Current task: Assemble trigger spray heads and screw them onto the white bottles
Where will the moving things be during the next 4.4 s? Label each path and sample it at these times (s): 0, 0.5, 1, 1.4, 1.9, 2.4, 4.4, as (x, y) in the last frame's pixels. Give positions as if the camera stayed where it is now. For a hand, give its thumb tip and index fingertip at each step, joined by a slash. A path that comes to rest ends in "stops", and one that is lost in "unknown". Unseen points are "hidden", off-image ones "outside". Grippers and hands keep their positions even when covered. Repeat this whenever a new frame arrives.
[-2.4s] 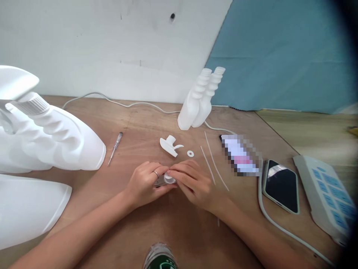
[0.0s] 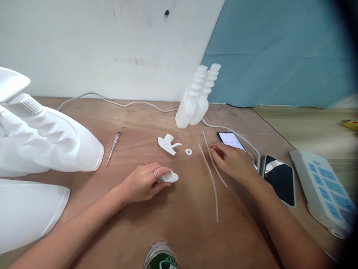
white trigger spray head: (169, 177) (170, 177) (170, 177) (169, 178) (170, 178) (170, 177) (330, 141)
translucent dip tube: (213, 160) (216, 161) (230, 125) (248, 142) (261, 158) (208, 135) (246, 117)
left hand: (211, 182)/(212, 174) (212, 182)/(212, 172) (212, 183)/(212, 178) (213, 184)/(213, 168) (214, 185)/(217, 169) (216, 184)/(219, 168) (231, 116)/(217, 105)
right hand: (255, 150)/(251, 147) (257, 160)/(260, 163) (257, 146)/(256, 140) (231, 162)/(231, 168) (230, 168)/(230, 172) (218, 168)/(221, 174) (334, 148)/outside

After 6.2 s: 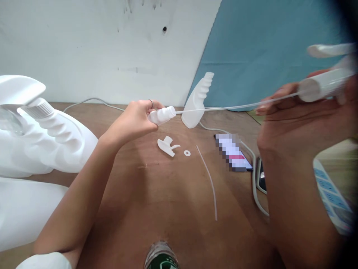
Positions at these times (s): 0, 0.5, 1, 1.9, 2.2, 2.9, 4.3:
white trigger spray head: (338, 75) (205, 92) (200, 96) (189, 99) (188, 102) (190, 104) (195, 105)
white plastic bottle: (158, 117) (165, 149) (172, 148) (176, 145) (174, 147) (175, 150) (179, 151)
left hand: (199, 126)/(209, 113) (228, 147)/(237, 128) (200, 101)/(206, 74) (219, 100)/(228, 80) (222, 102)/(230, 85) (222, 105)/(232, 92) (228, 101)/(231, 71)
right hand: outside/(344, 78) (245, 106)/(237, 108) (237, 115)/(227, 114) (237, 117)/(218, 117) (221, 125)/(225, 105) (221, 125)/(222, 114) (224, 128)/(222, 122)

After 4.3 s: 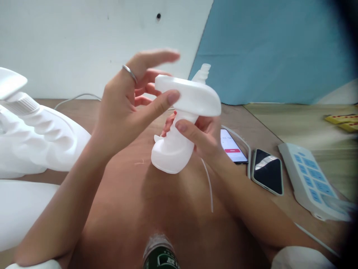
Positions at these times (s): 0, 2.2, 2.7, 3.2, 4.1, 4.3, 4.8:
white trigger spray head: (157, 138) (157, 138) (157, 138) (157, 138) (168, 152) (172, 157) (179, 166)
white plastic bottle: (174, 147) hidden hidden (31, 209) stops
small white ring gasket: (184, 150) (184, 150) (184, 150) (184, 150) (189, 150) (190, 148) (179, 161)
right hand: (219, 121)/(217, 115) (240, 150)/(236, 148) (237, 151)/(234, 151) (230, 154)/(225, 146) (231, 149)/(233, 152) (233, 149)/(236, 151) (230, 163)/(223, 164)

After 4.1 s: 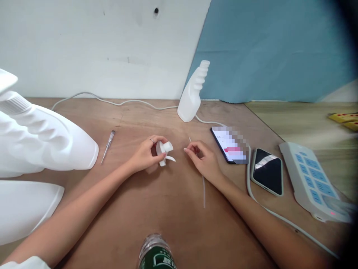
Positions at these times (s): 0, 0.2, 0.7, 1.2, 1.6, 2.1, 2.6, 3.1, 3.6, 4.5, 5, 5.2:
white trigger spray head: (163, 152) (168, 158) (174, 167) (176, 172) (177, 173) (178, 173) (179, 171) (179, 170) (179, 168) (179, 165) stops
translucent dip tube: (203, 179) (203, 179) (203, 179) (203, 179) (203, 179) (203, 179) (203, 179) (203, 179) (202, 172) (224, 153) (254, 148) (257, 150)
small white ring gasket: (186, 149) (187, 148) (175, 161) hidden hidden hidden hidden hidden hidden hidden hidden hidden
left hand: (209, 152)/(211, 142) (211, 159)/(216, 149) (216, 169)/(222, 159) (217, 175)/(220, 164) (217, 172)/(220, 164) (217, 171)/(218, 166) (218, 173)/(217, 164) (220, 172)/(219, 162) (219, 171)/(219, 161) (222, 172)/(221, 162) stops
right hand: (229, 148)/(231, 151) (231, 148)/(234, 150) (227, 163)/(220, 164) (223, 169)/(218, 164) (224, 169)/(217, 165) (225, 169)/(215, 165) (228, 167)/(220, 160) (237, 151)/(233, 145) (240, 152)/(234, 141) (244, 144)/(240, 140) (237, 152)/(230, 158) (235, 154)/(230, 159)

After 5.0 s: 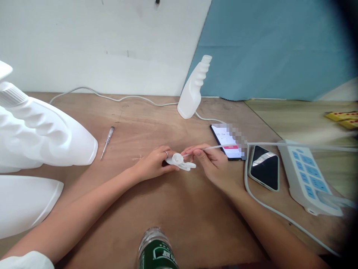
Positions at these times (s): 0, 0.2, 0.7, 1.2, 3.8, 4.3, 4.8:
white trigger spray head: (180, 161) (180, 161) (177, 161) (174, 160) hidden hidden (205, 67)
white plastic bottle: (192, 90) (192, 90) (192, 90) (192, 90) (157, 115) (160, 117) (172, 128)
translucent dip tube: (255, 144) (257, 146) (208, 112) (176, 122) hidden hidden hidden
left hand: (222, 168)/(220, 160) (222, 168)/(220, 159) (223, 168)/(221, 162) (223, 167)/(221, 163) (191, 130)/(194, 106) (193, 131)/(198, 109) (206, 148)/(211, 135)
right hand: (237, 148)/(230, 154) (235, 150)/(229, 155) (219, 152)/(225, 158) (218, 154)/(226, 162) unknown

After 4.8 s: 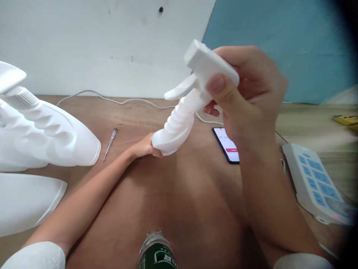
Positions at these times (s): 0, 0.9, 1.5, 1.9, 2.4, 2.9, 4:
white trigger spray head: (207, 73) (185, 80) (168, 84) (162, 82) (162, 82) (160, 82) (163, 83)
white plastic bottle: (175, 130) (171, 136) (160, 133) (160, 133) (160, 133) (160, 132) hidden
left hand: (207, 150)/(212, 137) (243, 65)/(252, 61) (218, 85)/(225, 68) (216, 83)/(218, 67) (214, 84)/(215, 73) (211, 86)/(216, 72) (213, 88)/(215, 76)
right hand: (252, 79)/(246, 67) (234, 72)/(226, 76) (219, 104)/(205, 106) (218, 107)/(203, 101) (213, 111)/(208, 90) (211, 110)/(206, 94) unknown

